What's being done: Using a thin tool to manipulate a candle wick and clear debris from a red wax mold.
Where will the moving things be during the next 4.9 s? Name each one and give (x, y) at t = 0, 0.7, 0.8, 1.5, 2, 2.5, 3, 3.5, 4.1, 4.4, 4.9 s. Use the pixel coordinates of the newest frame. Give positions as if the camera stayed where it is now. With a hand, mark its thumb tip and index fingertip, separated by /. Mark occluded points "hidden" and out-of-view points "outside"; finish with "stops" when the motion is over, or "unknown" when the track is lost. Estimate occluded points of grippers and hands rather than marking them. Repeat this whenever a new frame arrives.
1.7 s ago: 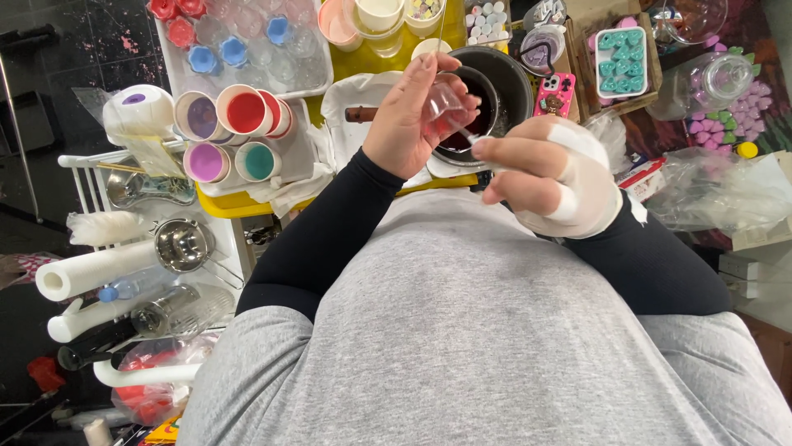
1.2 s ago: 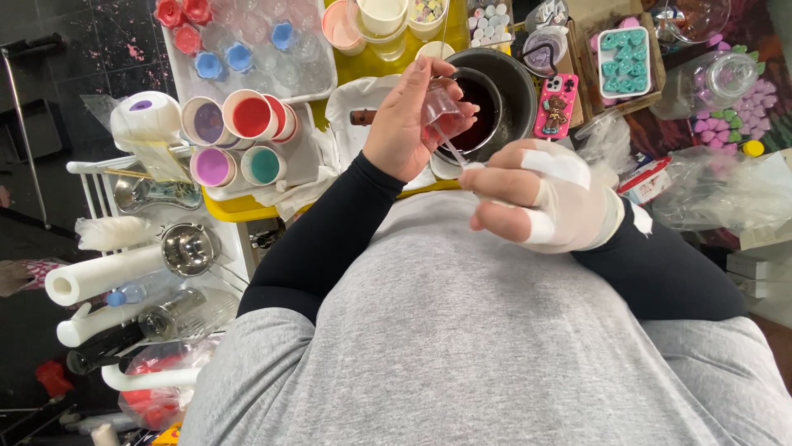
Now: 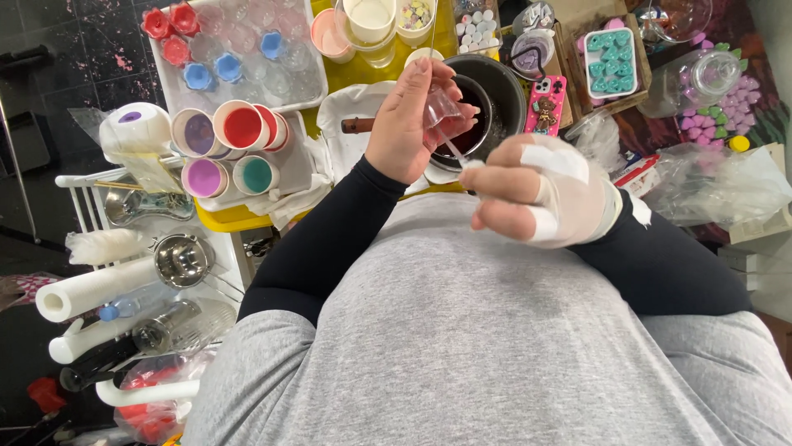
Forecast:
thin metal tool with white wrapped handle: (468, 166) (492, 145) (484, 147) (484, 149) (483, 146) (478, 153) (482, 155) (488, 148) (488, 147) (499, 166) (502, 159)
left hand: (417, 64)/(446, 78) (381, 67)/(434, 78) (383, 70)/(435, 79) (386, 74)/(427, 84) (388, 76)/(428, 87) (394, 78)/(432, 87) (400, 82)/(434, 85) (393, 80)/(430, 81) (378, 75)/(413, 79) (376, 76)/(411, 81) (379, 72)/(419, 78)
right hand: (466, 216)/(486, 208) (499, 183)/(533, 173) (484, 184)/(517, 176) (488, 189)/(516, 181) (487, 189)/(518, 176) (474, 199)/(505, 191) (473, 206)/(505, 194) (479, 196)/(513, 182) (493, 177)/(522, 173) (510, 197)/(544, 193) (510, 195)/(549, 189)

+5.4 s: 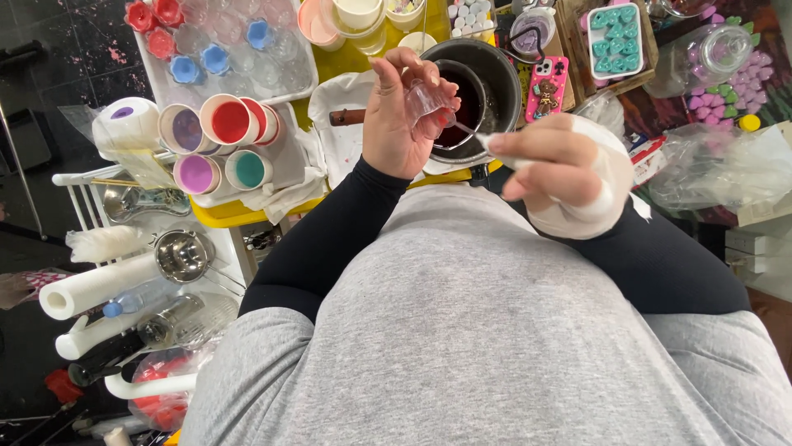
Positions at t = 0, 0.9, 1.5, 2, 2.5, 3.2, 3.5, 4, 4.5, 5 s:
thin metal tool with white wrapped handle: (484, 139) (480, 148) (487, 174) (497, 171) (501, 164) (479, 145) (485, 136) (477, 136) stops
left hand: (373, 62)/(416, 65) (376, 61)/(418, 67) (383, 60)/(421, 70) (386, 56)/(421, 70) (379, 61)/(418, 69) (382, 58)/(418, 69) (381, 56)/(418, 67) (387, 60)/(419, 70) (389, 62)/(421, 74) (378, 68)/(410, 76)
right hand: (490, 181)/(527, 168) (487, 195)/(521, 177) (491, 220)/(524, 206) (511, 219)/(545, 198) (524, 206)/(560, 188) (488, 182)/(521, 172) (493, 171)/(525, 165) (483, 172)/(516, 163) stops

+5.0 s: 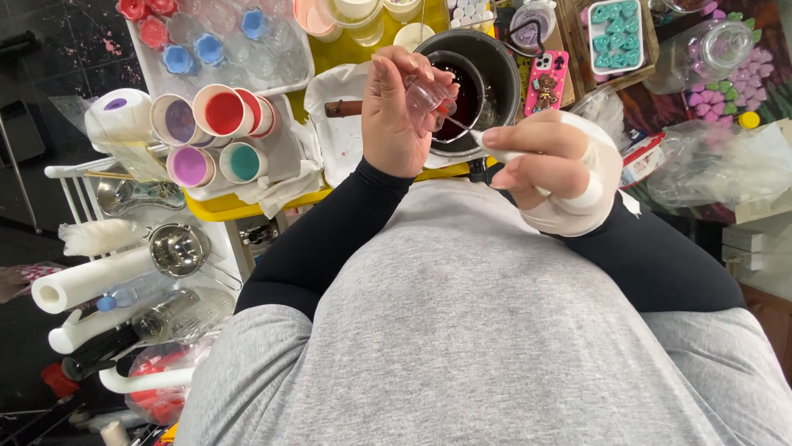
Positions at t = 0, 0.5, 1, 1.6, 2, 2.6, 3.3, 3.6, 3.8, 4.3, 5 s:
thin metal tool with white wrapped handle: (478, 135) (484, 135) (480, 134) (485, 165) (482, 160) (506, 136) (499, 122) (515, 133) (480, 134) (482, 131) (474, 164)
right hand: (487, 171)/(520, 165) (500, 169)/(531, 159) (492, 166)/(523, 159) (498, 215)/(530, 194) (485, 206)/(520, 190) (539, 165)/(569, 149) (542, 136)/(568, 125) (565, 154)/(597, 140) (498, 165)/(526, 158) (502, 151)/(526, 153) (481, 213)/(508, 200)

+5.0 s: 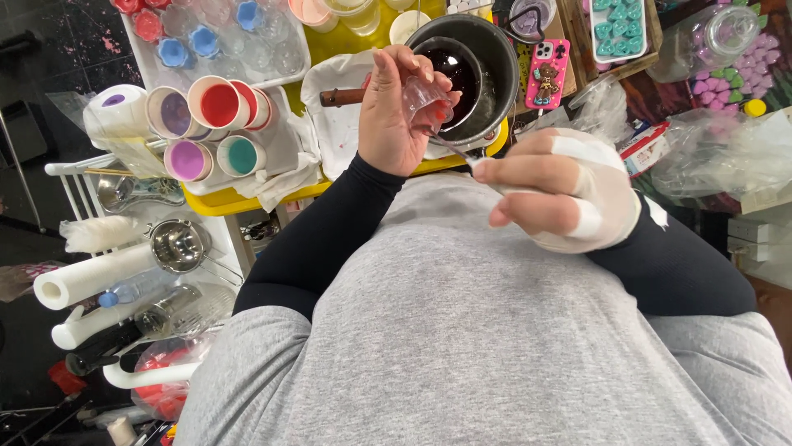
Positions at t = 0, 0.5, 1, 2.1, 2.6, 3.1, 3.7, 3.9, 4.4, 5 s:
small clear plastic candle mold: (427, 102) (424, 97) (423, 96) (424, 99) (447, 83) (436, 98) (440, 98) (436, 99) (437, 82) (382, 114)
thin metal tool with white wrapped handle: (473, 162) (476, 148) (481, 144) (497, 161) (547, 132) (481, 144) (470, 151) (478, 153) (486, 151) (495, 118)
left hand: (375, 56)/(411, 69) (371, 55)/(408, 69) (370, 53)/(407, 69) (371, 53)/(408, 67) (412, 62)/(421, 43) (406, 47)/(443, 74) (411, 45)/(446, 76) (408, 44)/(441, 73) (411, 36)/(440, 50) (339, 78)/(370, 89)
right hand: (480, 211)/(508, 198) (485, 187)/(516, 176) (488, 178)/(523, 170) (512, 191)/(552, 182) (598, 171)/(637, 154) (481, 203)/(507, 190) (465, 207)/(489, 193) (482, 207)/(510, 193) (488, 202)/(516, 190) (506, 126)/(516, 121)

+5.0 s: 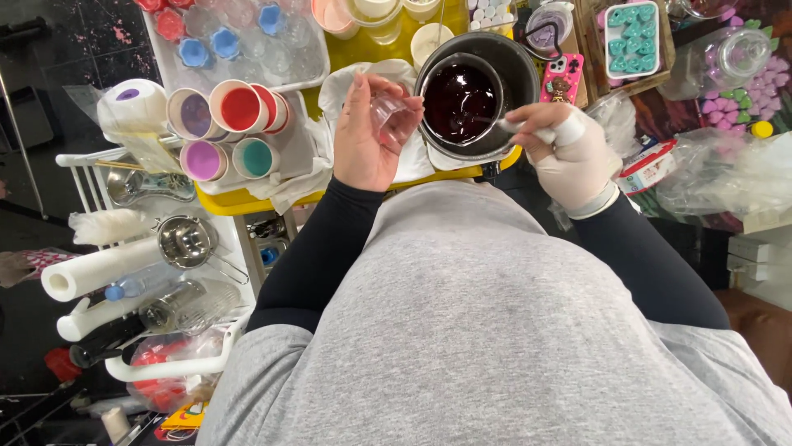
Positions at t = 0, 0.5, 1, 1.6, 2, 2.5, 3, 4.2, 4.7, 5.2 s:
small clear plastic candle mold: (394, 116) (398, 122) (399, 123) (396, 124) (398, 122) (400, 118) (404, 123) (408, 99) (458, 93) (461, 103)
thin metal tool with white wrapped handle: (505, 124) (523, 120) (534, 114) (520, 108) (532, 106) (548, 100) (549, 105) (577, 95) (550, 129) (503, 175)
left hand: (353, 79)/(383, 91) (362, 85)/(388, 95) (360, 85)/(387, 94) (363, 87)/(384, 95) (366, 86)/(389, 90) (361, 83)/(387, 86) (368, 89)/(393, 91) (366, 61)/(396, 68) (414, 39)/(460, 53) (425, 47)/(461, 67)
right hand: (516, 133)/(526, 128) (557, 118)/(581, 107) (569, 114)/(595, 98) (546, 108)/(568, 89) (564, 104)/(586, 85) (592, 83)/(611, 77) (566, 106)/(583, 109) (640, 77)/(639, 82) (613, 153)/(632, 129) (503, 245)/(532, 227)

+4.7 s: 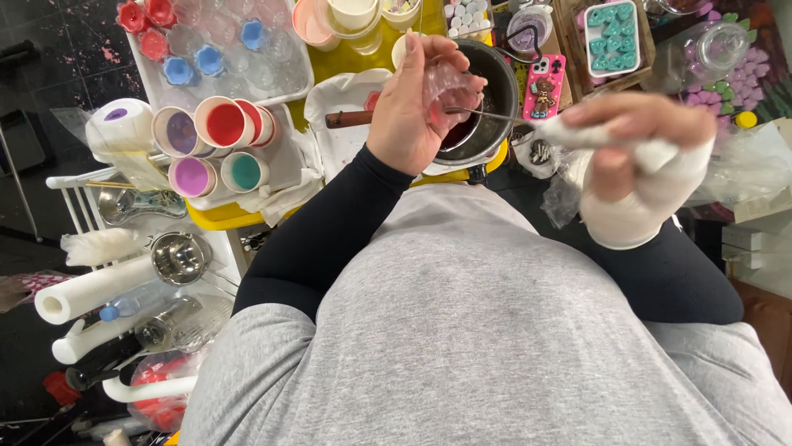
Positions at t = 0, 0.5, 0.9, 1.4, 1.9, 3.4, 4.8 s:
thin metal tool with white wrapped handle: (540, 125) (494, 171) (484, 164) (492, 170) (493, 173) (493, 148) (497, 172)
left hand: (403, 41)/(450, 53) (415, 48)/(451, 67) (420, 50)/(455, 66) (427, 53)/(456, 69) (422, 49)/(452, 69) (425, 49)/(448, 66) (434, 52)/(449, 67)
right hand: (602, 147)/(620, 122) (498, 241)/(525, 222) (483, 226)/(505, 213) (491, 235)/(514, 216) (495, 236)/(519, 218) (491, 208)/(524, 184) (499, 236)/(525, 216)

